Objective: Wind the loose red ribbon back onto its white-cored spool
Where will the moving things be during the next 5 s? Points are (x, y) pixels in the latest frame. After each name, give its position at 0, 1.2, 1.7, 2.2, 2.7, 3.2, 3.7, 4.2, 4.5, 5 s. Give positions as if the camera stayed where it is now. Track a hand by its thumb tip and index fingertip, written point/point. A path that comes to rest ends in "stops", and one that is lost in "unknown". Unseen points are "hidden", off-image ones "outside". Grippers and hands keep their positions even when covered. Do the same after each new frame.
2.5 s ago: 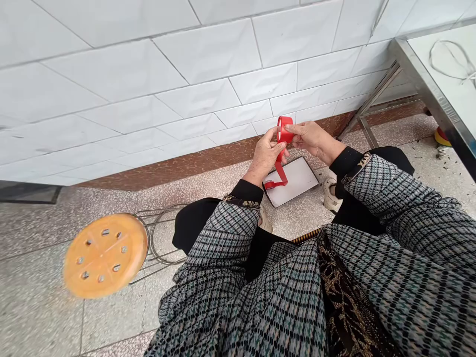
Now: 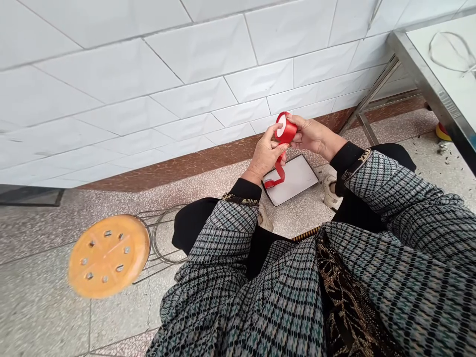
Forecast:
red ribbon spool: (286, 128) (286, 123) (287, 130) (282, 133) (293, 158) (294, 153) (292, 149) (297, 163) (296, 158) (300, 146)
left hand: (288, 145)/(284, 127) (288, 134)/(283, 125) (290, 145)/(285, 131) (291, 143)/(285, 136) (294, 164)/(289, 164) (293, 159)/(291, 158) (291, 159)/(291, 153) (298, 168)/(293, 167) (297, 164)/(294, 163) (289, 153)/(285, 156)
right hand: (276, 112)/(285, 126) (275, 114)/(284, 132) (281, 117)/(287, 129) (282, 125)/(290, 133) (291, 163)/(293, 157) (295, 154)/(294, 147) (290, 150)/(293, 143) (297, 166)/(293, 162) (295, 163)/(293, 160) (297, 153)/(296, 146)

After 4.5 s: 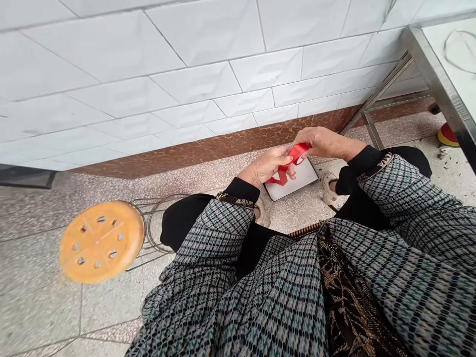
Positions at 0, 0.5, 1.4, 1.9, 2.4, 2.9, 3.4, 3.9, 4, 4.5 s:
red ribbon spool: (299, 153) (303, 141) (298, 134) (295, 136) (297, 150) (306, 128) (298, 130) (297, 129) (296, 130) (297, 134)
left hand: (300, 159)/(296, 158) (291, 147)/(287, 150) (293, 137)/(286, 136) (287, 139)/(293, 138) (296, 153)/(296, 150) (289, 139)/(281, 148) (290, 138)/(282, 145) (290, 136)/(280, 140) (290, 136)/(282, 137) (295, 144)/(294, 133)
right hand: (297, 158)/(295, 155) (300, 148)/(299, 141) (300, 139)/(295, 127) (298, 138)/(293, 131) (300, 151)/(290, 145) (310, 135)/(303, 125) (298, 136)/(296, 124) (294, 136)/(293, 123) (294, 136)/(293, 124) (294, 140)/(291, 130)

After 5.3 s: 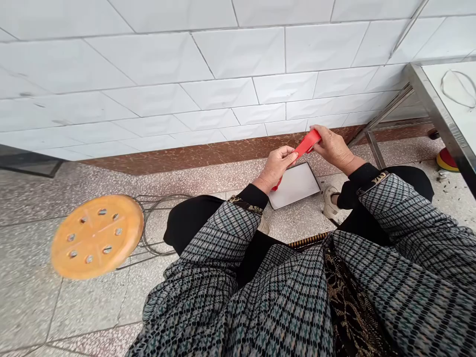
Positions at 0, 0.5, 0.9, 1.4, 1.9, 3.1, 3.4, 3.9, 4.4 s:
red ribbon spool: (312, 139) (312, 138) (307, 141) (305, 143) (303, 151) (313, 136) (308, 140) (306, 143) (304, 145)
left hand: (301, 153)/(296, 155) (300, 144)/(292, 156) (302, 144)/(294, 157) (306, 147)/(301, 143) (304, 157)/(301, 152) (302, 145)/(297, 157) (303, 144)/(296, 158) (302, 145)/(294, 159) (306, 150)/(301, 144)
right hand: (315, 146)/(306, 129) (310, 145)/(307, 133) (302, 145)/(301, 141) (301, 146)/(299, 145) (303, 156)/(299, 141) (309, 139)/(306, 135) (305, 143)/(301, 144) (301, 146)/(302, 147) (300, 148)/(299, 149)

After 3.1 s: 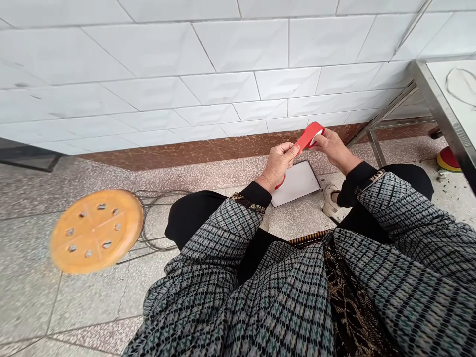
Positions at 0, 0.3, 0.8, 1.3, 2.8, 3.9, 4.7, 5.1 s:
red ribbon spool: (314, 134) (309, 138) (307, 141) (305, 142) (312, 134) (304, 145) (312, 133) (308, 137)
left hand: (303, 143)/(298, 154) (304, 141)/(297, 156) (303, 143)/(295, 157) (307, 148)/(302, 142) (303, 140)/(294, 153) (305, 151)/(301, 147) (300, 138)/(291, 150) (303, 140)/(296, 152)
right hand: (310, 136)/(307, 133) (306, 141)/(302, 141) (302, 144)/(303, 144) (301, 146)/(300, 146) (305, 139)/(304, 131) (300, 150)/(298, 137) unknown

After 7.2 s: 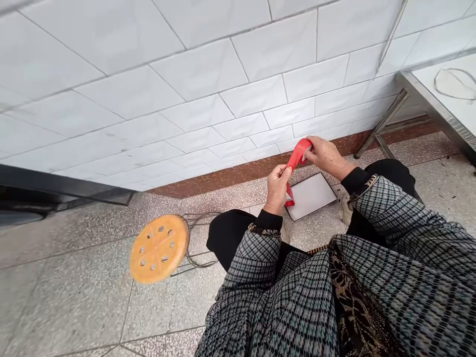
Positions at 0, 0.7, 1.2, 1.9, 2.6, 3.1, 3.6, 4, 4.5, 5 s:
red ribbon spool: (303, 150) (299, 155) (298, 158) (297, 165) (305, 154) (298, 159) (298, 158) (298, 160) (298, 163) (301, 157)
right hand: (307, 152)/(303, 140) (299, 159)/(300, 160) (296, 163)/(296, 164) (296, 168)/(294, 169) (309, 155)/(305, 147) (297, 164)/(294, 163) (297, 165)/(295, 162) (297, 165)/(295, 163) (296, 168)/(295, 168) (306, 160)/(305, 153)

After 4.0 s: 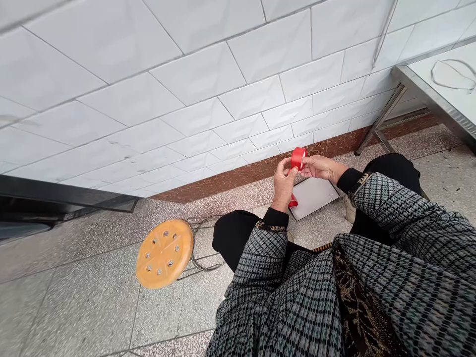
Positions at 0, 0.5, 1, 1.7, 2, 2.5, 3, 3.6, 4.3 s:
red ribbon spool: (298, 159) (299, 162) (301, 155) (301, 154) (300, 155) (300, 159) (298, 162) (307, 146) (301, 156)
left hand: (299, 163)/(293, 162) (302, 166)/(297, 165) (297, 164)/(293, 166) (297, 158)/(294, 169) (301, 160)/(294, 173) (303, 164)/(297, 160) (302, 168)/(296, 165) (298, 160)/(294, 169) (302, 163)/(296, 161)
right hand: (298, 163)/(296, 162) (297, 167)/(296, 167) (306, 158)/(305, 151) (299, 158)/(298, 160) (298, 159)/(297, 161) (295, 162)/(296, 163) (298, 166)/(298, 162) (307, 150)/(305, 152) (299, 158)/(298, 160)

